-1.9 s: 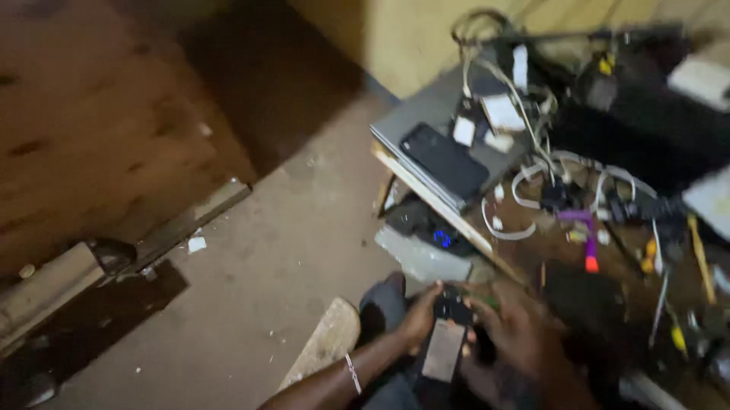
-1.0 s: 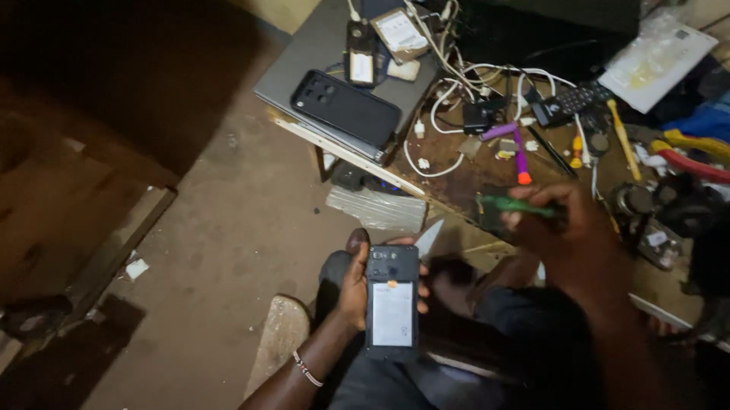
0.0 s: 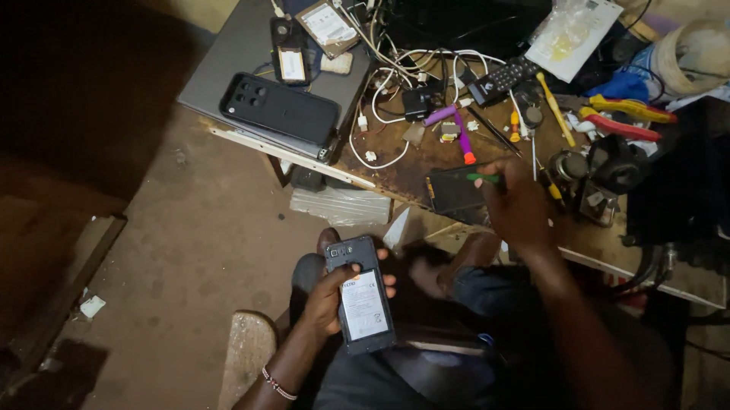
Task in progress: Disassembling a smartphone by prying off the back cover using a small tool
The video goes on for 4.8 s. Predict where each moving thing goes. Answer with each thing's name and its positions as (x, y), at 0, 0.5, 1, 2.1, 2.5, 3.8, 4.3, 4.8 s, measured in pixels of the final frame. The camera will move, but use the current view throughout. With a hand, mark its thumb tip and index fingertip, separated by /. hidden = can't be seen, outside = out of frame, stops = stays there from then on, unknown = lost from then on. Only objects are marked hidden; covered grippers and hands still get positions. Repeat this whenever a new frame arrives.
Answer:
green precision screwdriver: (481, 178) (480, 180) (449, 218) (396, 253) (396, 254) (387, 267) (373, 267) hidden
left hand: (358, 270)/(380, 253) (358, 275)/(378, 252) (355, 276)/(366, 254) (355, 276)/(373, 254) (353, 270)/(375, 252) (361, 275)/(378, 254) (327, 250)/(378, 258) (301, 252)/(377, 263)
right hand: (484, 180)/(488, 172) (481, 181)/(486, 175) (450, 221)/(456, 210) (403, 258)/(409, 248) (403, 262)/(410, 249) (398, 275)/(394, 269) (366, 273)/(377, 270) (365, 278)/(386, 281)

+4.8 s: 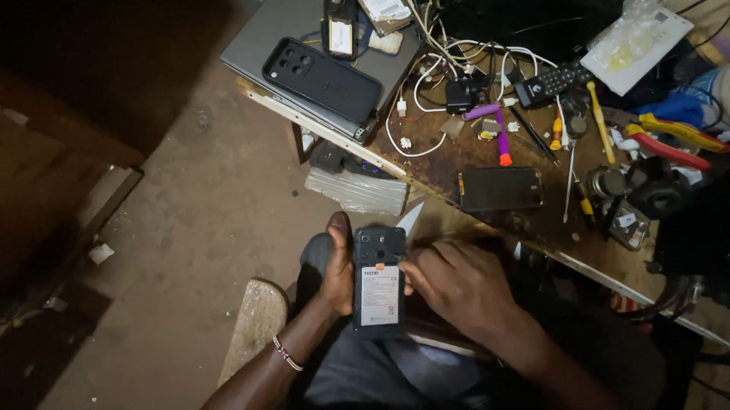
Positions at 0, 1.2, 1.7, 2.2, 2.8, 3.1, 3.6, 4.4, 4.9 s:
green precision screwdriver: hidden hidden hidden hidden (418, 253) (431, 250) (427, 252) (400, 256) (397, 252)
left hand: (329, 231)/(404, 253) (337, 232)/(395, 244) (346, 237)/(401, 247) (359, 238)/(397, 259) (339, 224)/(399, 245) (330, 222)/(400, 248) (332, 221)/(398, 248) (342, 226)/(399, 246) (334, 225)/(399, 247)
right hand: (400, 265)/(420, 272) (393, 273)/(404, 267) (403, 278)/(398, 270) (406, 270)/(406, 271) (417, 267)/(421, 255) (427, 259)/(439, 250) (424, 261)/(430, 244) (410, 267)/(410, 260) (404, 264)/(408, 260)

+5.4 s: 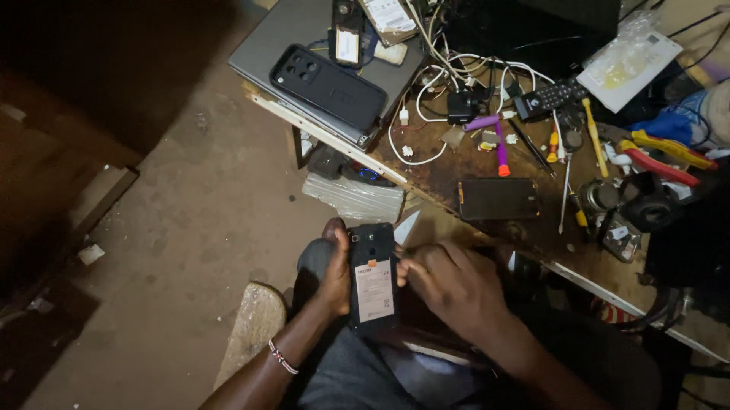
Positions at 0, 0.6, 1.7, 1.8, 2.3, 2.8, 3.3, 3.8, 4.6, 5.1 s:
green precision screwdriver: (401, 257) (408, 258) (408, 259) (417, 256) (400, 253) (402, 254) (397, 253) (398, 250) (439, 250) (438, 249)
left hand: (337, 233)/(400, 252) (329, 227)/(395, 245) (339, 235)/(397, 250) (339, 236)/(396, 250) (335, 229)/(395, 241) (338, 234)/(393, 245) (336, 226)/(387, 233) (332, 225)/(393, 242) (327, 228)/(396, 245) (331, 228)/(389, 232)
right hand: (403, 264)/(418, 277) (411, 266)/(414, 255) (396, 259)/(419, 266) (405, 258)/(431, 267) (399, 260)/(409, 264) (403, 264)/(426, 274) (386, 261)/(402, 272) (403, 266)/(400, 259) (439, 250)/(438, 234) (443, 247)/(438, 233)

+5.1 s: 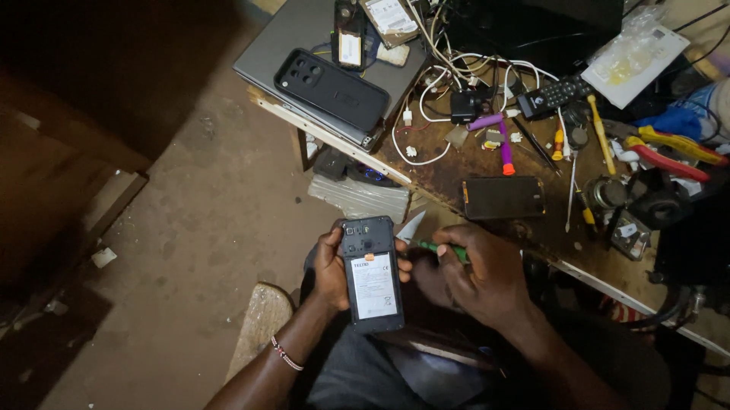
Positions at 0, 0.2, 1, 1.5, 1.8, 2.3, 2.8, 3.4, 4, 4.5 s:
green precision screwdriver: (441, 248) (441, 249) (447, 244) (435, 226) (432, 225) (430, 226) (437, 234) (433, 244) hidden hidden
left hand: (335, 229)/(393, 232) (335, 229)/(394, 230) (335, 227)/(388, 222) (327, 222)/(398, 232) (328, 223)/(399, 233) (330, 222)/(395, 231) (330, 222)/(393, 228) (331, 223)/(394, 233) (338, 232)/(393, 230) (347, 237)/(366, 235)
right hand: (446, 245)/(441, 232) (442, 246)/(442, 233) (446, 247)/(443, 232) (448, 244)/(444, 232) (447, 244)/(443, 232) (443, 245)/(440, 234) (439, 244)/(438, 232) (430, 254)/(429, 234) (412, 277)/(400, 266) (399, 281)/(386, 250)

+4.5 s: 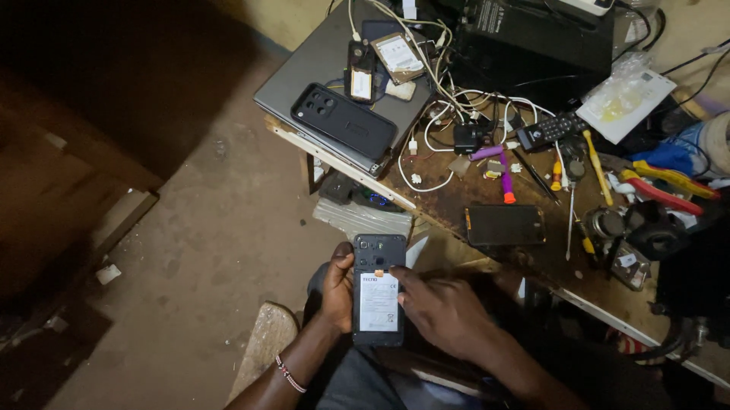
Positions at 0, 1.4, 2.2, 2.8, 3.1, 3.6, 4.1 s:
green precision screwdriver: hidden hidden (530, 208) (516, 213) stops
left hand: (353, 257)/(372, 256) (345, 243)/(400, 249) (343, 255)/(401, 269) (349, 252)/(402, 267) (351, 258)/(406, 276) (350, 255)/(413, 277) (362, 255)/(415, 271)
right hand: (404, 300)/(391, 270) (416, 280)/(410, 265) (547, 207)/(548, 202) (526, 217)/(532, 206) (522, 216)/(521, 207) (530, 216)/(528, 207) (539, 216)/(539, 210)

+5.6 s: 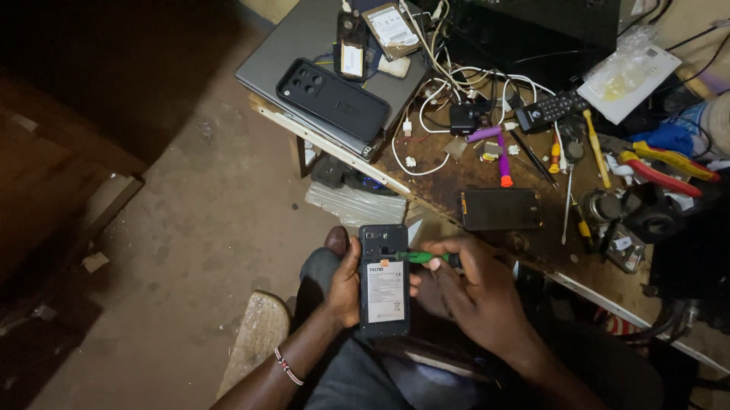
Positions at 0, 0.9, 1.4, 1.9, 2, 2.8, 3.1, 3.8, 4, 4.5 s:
green precision screwdriver: (420, 257) (418, 257) (416, 258) (413, 269) (411, 270) (423, 265) (420, 265) (418, 265) (418, 266) (412, 272)
left hand: (351, 240)/(412, 259) (352, 240)/(412, 264) (352, 241)/(413, 263) (350, 240)/(413, 261) (350, 238)/(413, 253) (375, 259)/(409, 263) (368, 263)/(410, 265) (365, 255)/(413, 268) (347, 239)/(413, 260) (343, 243)/(406, 252)
right hand: (437, 263)/(432, 250) (434, 263)/(430, 251) (432, 267)/(430, 253) (424, 284)/(414, 271) (420, 286)/(410, 274) (442, 277)/(432, 262) (436, 275)/(425, 261) (433, 276)/(425, 262) (431, 278)/(422, 263) (413, 285)/(406, 270)

